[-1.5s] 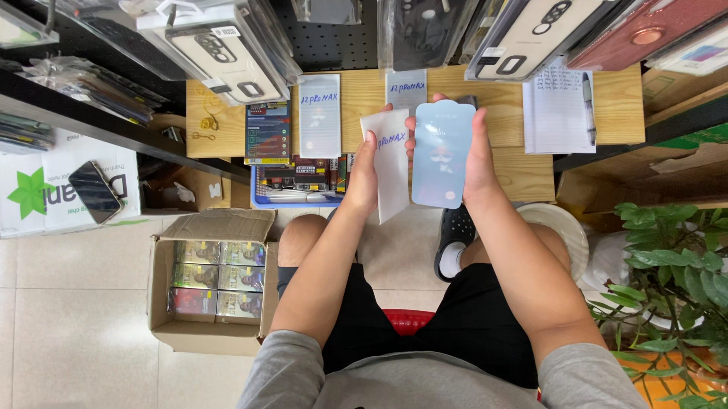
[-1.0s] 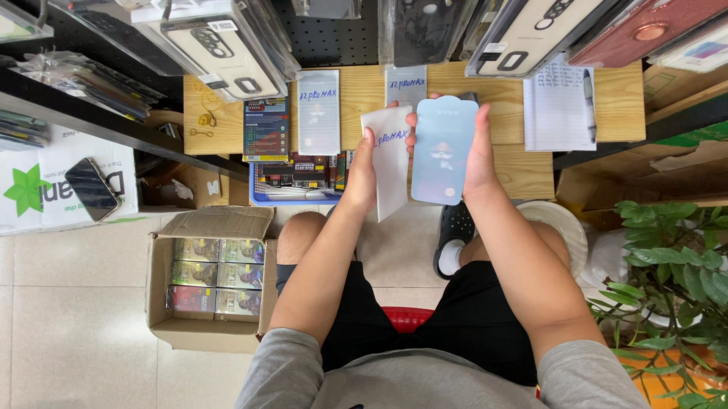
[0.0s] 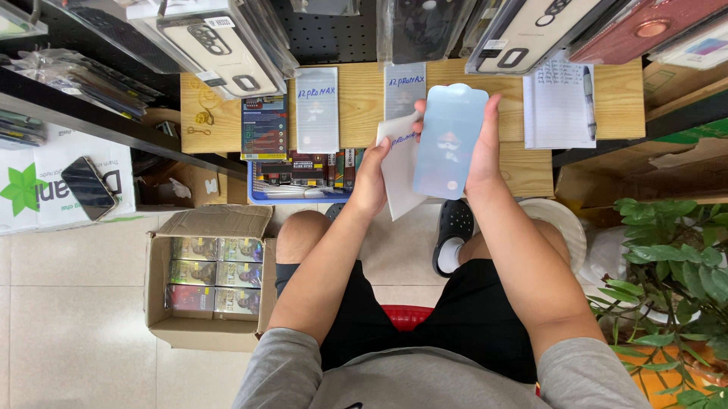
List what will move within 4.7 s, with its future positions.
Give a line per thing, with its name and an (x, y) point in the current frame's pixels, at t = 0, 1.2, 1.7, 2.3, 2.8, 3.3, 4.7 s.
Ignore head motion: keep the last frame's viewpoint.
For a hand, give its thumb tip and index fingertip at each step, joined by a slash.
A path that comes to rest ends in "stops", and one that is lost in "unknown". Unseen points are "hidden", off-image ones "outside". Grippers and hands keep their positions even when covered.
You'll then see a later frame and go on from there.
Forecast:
tempered glass screen protector: (449, 141) (387, 151) (370, 145) (398, 151) (386, 146) (381, 141) (391, 157)
white sleeve labeled 12 Pro Max: (402, 165) (385, 153) (367, 149) (382, 154) (374, 151) (370, 147) (375, 157)
gray cleaning cloth: hidden (459, 124) (444, 134) (430, 142) (434, 136) (431, 144) (404, 130)
left hand: (392, 137)/(406, 121) (352, 120)/(413, 122) (333, 119)/(391, 114) (386, 127)/(410, 120) (358, 126)/(399, 116) (351, 127)/(391, 114) (387, 121)/(396, 122)
right hand: (498, 98)/(439, 88) (459, 122)/(478, 112) (445, 130)/(452, 119) (429, 122)/(444, 117) (441, 113)/(444, 115) (432, 125)/(431, 115) (412, 141)/(404, 123)

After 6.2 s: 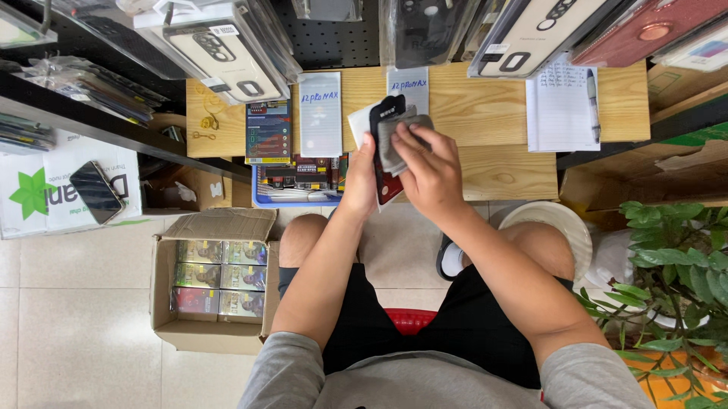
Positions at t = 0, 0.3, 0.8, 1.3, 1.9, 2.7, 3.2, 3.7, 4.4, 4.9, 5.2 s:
tempered glass screen protector: (387, 149) (365, 134) (384, 143) (380, 142) (381, 148) (406, 165) (390, 162) (363, 143) (401, 162) (396, 165) (403, 167)
white sleeve labeled 12 Pro Max: (373, 155) (350, 143) (369, 150) (364, 151) (367, 155) (392, 170) (372, 165) (349, 141) (387, 164) stops
gray cleaning cloth: (400, 141) (378, 164) (416, 153) (406, 163) (399, 167) (408, 151) (388, 171) (375, 213) (458, 120) (413, 143) (411, 141)
left hand: (370, 130)/(397, 127) (341, 123)/(375, 106) (365, 122)/(392, 107) (355, 128)/(394, 109) (352, 129)/(396, 117) (399, 143)/(412, 147) (370, 144)/(399, 142) (330, 123)/(381, 112) (384, 132)/(419, 132) (381, 146)/(405, 139) (389, 142)/(410, 138)
right hand: (402, 153)/(392, 138) (389, 174)/(376, 161) (420, 134)/(423, 133) (403, 145)/(417, 138) (399, 153)/(412, 147) (408, 137)/(415, 134) (391, 155)/(393, 150) (370, 210)/(371, 206) (457, 126)/(461, 110) (393, 169)/(378, 157) (402, 163)/(389, 140)

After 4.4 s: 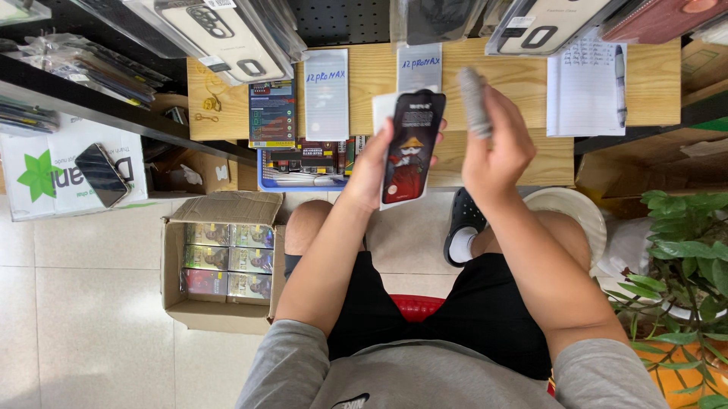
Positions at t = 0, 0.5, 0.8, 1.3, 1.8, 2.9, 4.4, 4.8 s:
tempered glass screen protector: (412, 147) (405, 149) (414, 153) (372, 123) (361, 121) (398, 142) (413, 152) (408, 149)
white sleeve labeled 12 Pro Max: (397, 149) (394, 144) (399, 146) (355, 116) (346, 114) (382, 136) (399, 147) (393, 144)
gray cleaning cloth: (474, 102) (425, 126) (423, 125) (390, 164) (413, 168) (409, 139) (410, 144) (405, 149)
left hand: (394, 115)/(431, 114) (391, 129)/(416, 122) (400, 125)/(422, 121) (337, 108)/(385, 97) (330, 103)/(371, 78) (374, 119)/(403, 115) (396, 126)/(407, 130) (385, 128)/(408, 128)
right hand: (473, 109)/(479, 91) (403, 154)/(387, 142) (413, 148)/(399, 123) (373, 196)/(354, 183) (429, 156)/(430, 172) (396, 162)/(383, 148) (411, 125)/(414, 122) (408, 132)/(403, 128)

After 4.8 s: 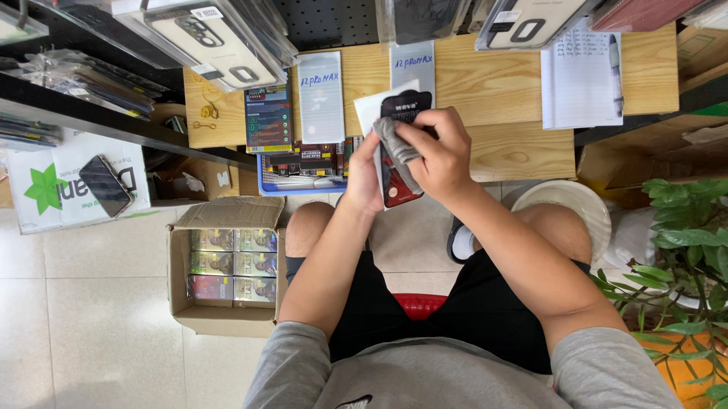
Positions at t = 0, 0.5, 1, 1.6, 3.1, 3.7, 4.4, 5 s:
tempered glass screen protector: (402, 149) (361, 125) (342, 123) (345, 121) (418, 149) (369, 117) (411, 147) (352, 115)
white sleeve labeled 12 Pro Max: (387, 144) (344, 116) (323, 114) (326, 114) (397, 149) (352, 114) (399, 139) (339, 106)
gray cleaning cloth: (397, 149) (368, 193) (387, 179) (400, 165) (412, 129) (396, 152) (414, 129) (372, 192)
left hand: (377, 129)/(401, 128) (326, 104)/(374, 88) (300, 108)/(353, 78) (305, 105)/(359, 79) (398, 124)/(411, 116) (338, 104)/(370, 84) (396, 114)/(412, 111) (314, 92)/(363, 75)
right hand: (399, 132)/(393, 128) (374, 183)/(357, 184) (399, 157)/(384, 160) (407, 151)/(404, 141) (412, 113)/(418, 113) (404, 139)/(407, 132) (421, 110)/(420, 101) (374, 188)/(368, 182)

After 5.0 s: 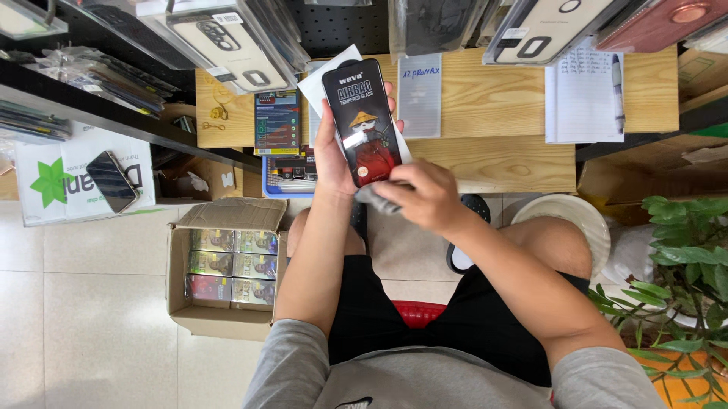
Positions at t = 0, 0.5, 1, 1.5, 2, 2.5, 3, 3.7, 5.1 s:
tempered glass screen protector: (363, 122) (372, 130) (413, 151) (372, 126) (365, 130) (381, 135) (385, 140) (385, 144) (393, 146)
white sleeve labeled 12 Pro Max: (350, 112) (363, 124) (395, 140) (360, 115) (357, 120) (374, 127) (379, 130) (379, 135) (385, 139)
gray cleaning cloth: (379, 198) (459, 121) (428, 117) (392, 170) (428, 168) (481, 113) (473, 124) (479, 113) (484, 97)
left hand: (327, 97)/(375, 84) (332, 103)/(390, 92) (403, 131)/(422, 131) (337, 107)/(388, 90) (327, 106)/(383, 88) (346, 107)/(404, 103) (348, 109)/(408, 107) (348, 115)/(408, 108) (359, 113)/(419, 117)
right hand: (381, 194)/(376, 188) (474, 113)/(495, 93) (420, 125)/(410, 109) (371, 192)/(357, 182) (458, 153)/(457, 161) (493, 96)/(502, 82) (482, 121)/(484, 101) (492, 105)/(509, 73) (453, 114)/(449, 105)

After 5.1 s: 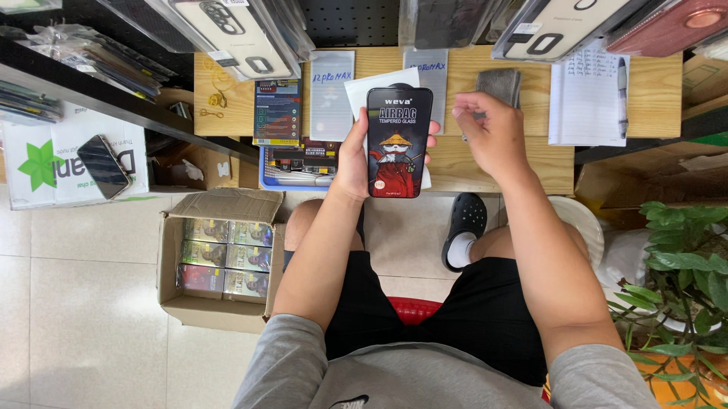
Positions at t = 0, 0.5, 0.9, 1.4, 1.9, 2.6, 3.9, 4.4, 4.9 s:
tempered glass screen protector: (397, 141) (394, 140) (394, 135) (400, 141) (425, 114) (489, 136) (512, 139) (518, 141) (520, 140)
white sleeve labeled 12 Pro Max: (389, 133) (388, 132) (387, 127) (390, 132) (412, 148) (406, 126) (409, 125) stops
left hand: (363, 105)/(424, 112) (361, 103)/(420, 111) (359, 99)/(418, 106) (364, 106)/(425, 112) (438, 140)/(420, 89) (399, 114)/(403, 133) (406, 120)/(393, 140) (407, 121)/(399, 137) (408, 122)/(402, 132)
right hand: (458, 110)/(454, 101) (460, 103)/(462, 110) (464, 100)/(474, 126) (459, 104)/(467, 127) (436, 130)/(447, 79) (529, 96)/(477, 71) (570, 107)/(510, 52) (572, 110)/(510, 52) (576, 106)/(509, 55)

